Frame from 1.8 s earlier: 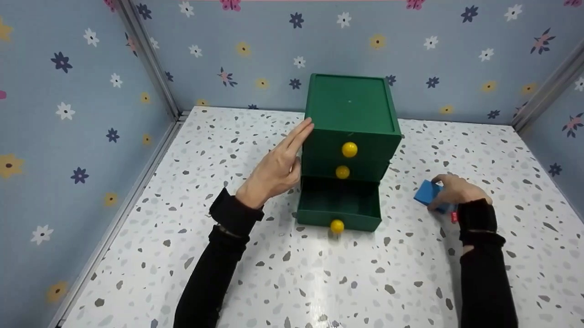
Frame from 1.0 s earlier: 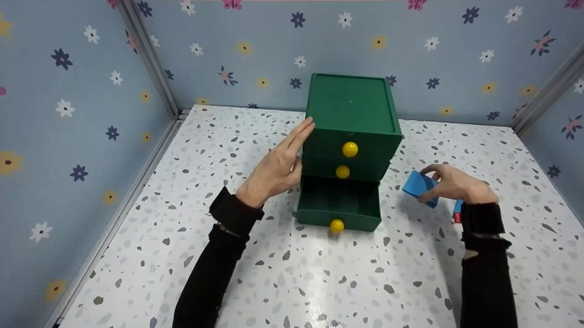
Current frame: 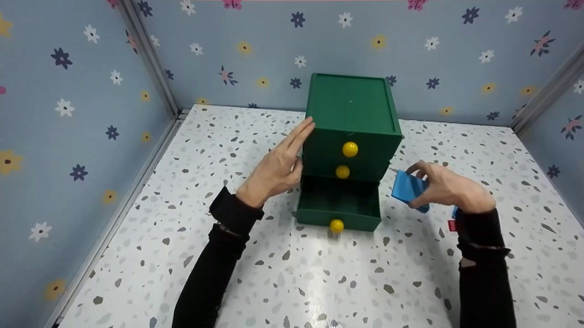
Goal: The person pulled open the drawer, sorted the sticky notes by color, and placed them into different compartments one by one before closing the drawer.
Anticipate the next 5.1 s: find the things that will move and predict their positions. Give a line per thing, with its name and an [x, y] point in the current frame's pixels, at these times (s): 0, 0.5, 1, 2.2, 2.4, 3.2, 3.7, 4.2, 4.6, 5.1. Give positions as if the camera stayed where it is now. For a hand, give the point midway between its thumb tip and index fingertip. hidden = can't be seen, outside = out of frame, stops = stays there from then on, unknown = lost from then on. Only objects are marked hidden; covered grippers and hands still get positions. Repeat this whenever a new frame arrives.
blue sticky note pad: [410, 190] [398, 195] [387, 199] [363, 202] [362, 201] [354, 201] [350, 200] [345, 199] [345, 204] [350, 205]
right hand: [400, 186] [388, 190] [378, 194] [355, 199] [355, 198] [350, 198] [347, 199] [344, 201] [343, 198] [369, 183]

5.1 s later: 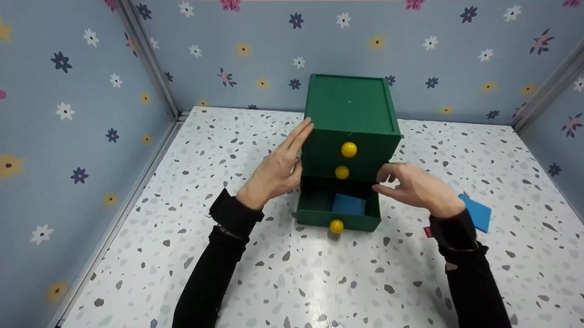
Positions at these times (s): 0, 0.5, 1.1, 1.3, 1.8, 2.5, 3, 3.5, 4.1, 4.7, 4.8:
blue sticky note pad: [476, 213] [476, 213] [476, 213] [476, 213] [476, 213] [476, 213] [471, 214] [467, 213] [438, 197] [430, 196] [429, 196]
right hand: [368, 183] [407, 168] [422, 166] [421, 166] [438, 164] [454, 187] [459, 198] [454, 199] [423, 190] stops

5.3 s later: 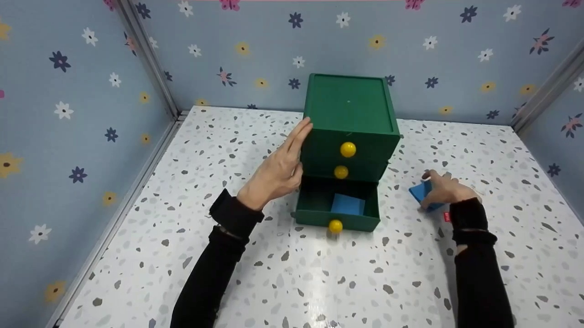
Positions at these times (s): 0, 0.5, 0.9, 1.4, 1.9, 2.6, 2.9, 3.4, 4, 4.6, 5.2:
blue sticky note pad: [425, 195] [425, 194] [426, 187] [427, 179] [422, 178] [419, 180] [416, 182] [408, 186] [401, 192] [380, 198] [362, 203]
right hand: [412, 189] [413, 186] [415, 180] [416, 173] [412, 171] [410, 175] [407, 177] [399, 182] [391, 187] [372, 195] [353, 200]

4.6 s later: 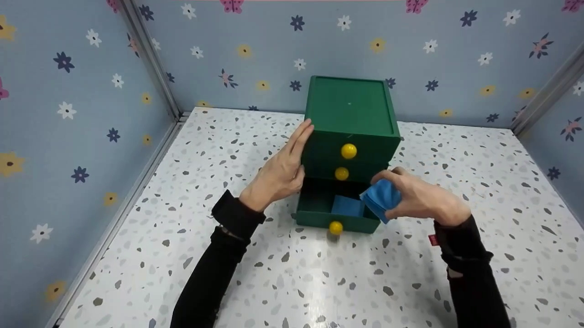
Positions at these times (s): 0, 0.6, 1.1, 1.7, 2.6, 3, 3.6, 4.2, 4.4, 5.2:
blue sticky note pad: [381, 200] [362, 204] [339, 205] [326, 199] [321, 204] [326, 198] stops
green drawer with yellow knob: [338, 210] [338, 210] [338, 210] [338, 210] [338, 210] [338, 210] [338, 210] [337, 206] [337, 203] [337, 196]
right hand: [372, 196] [353, 202] [333, 204] [321, 202] [318, 206] [333, 206] [323, 231] [326, 224] [325, 222] [324, 213]

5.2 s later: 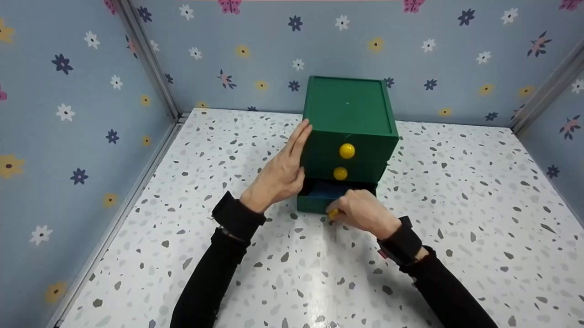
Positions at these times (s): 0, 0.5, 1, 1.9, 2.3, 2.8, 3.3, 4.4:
right hand: [323, 213] [323, 212] [325, 199] [325, 194] stops

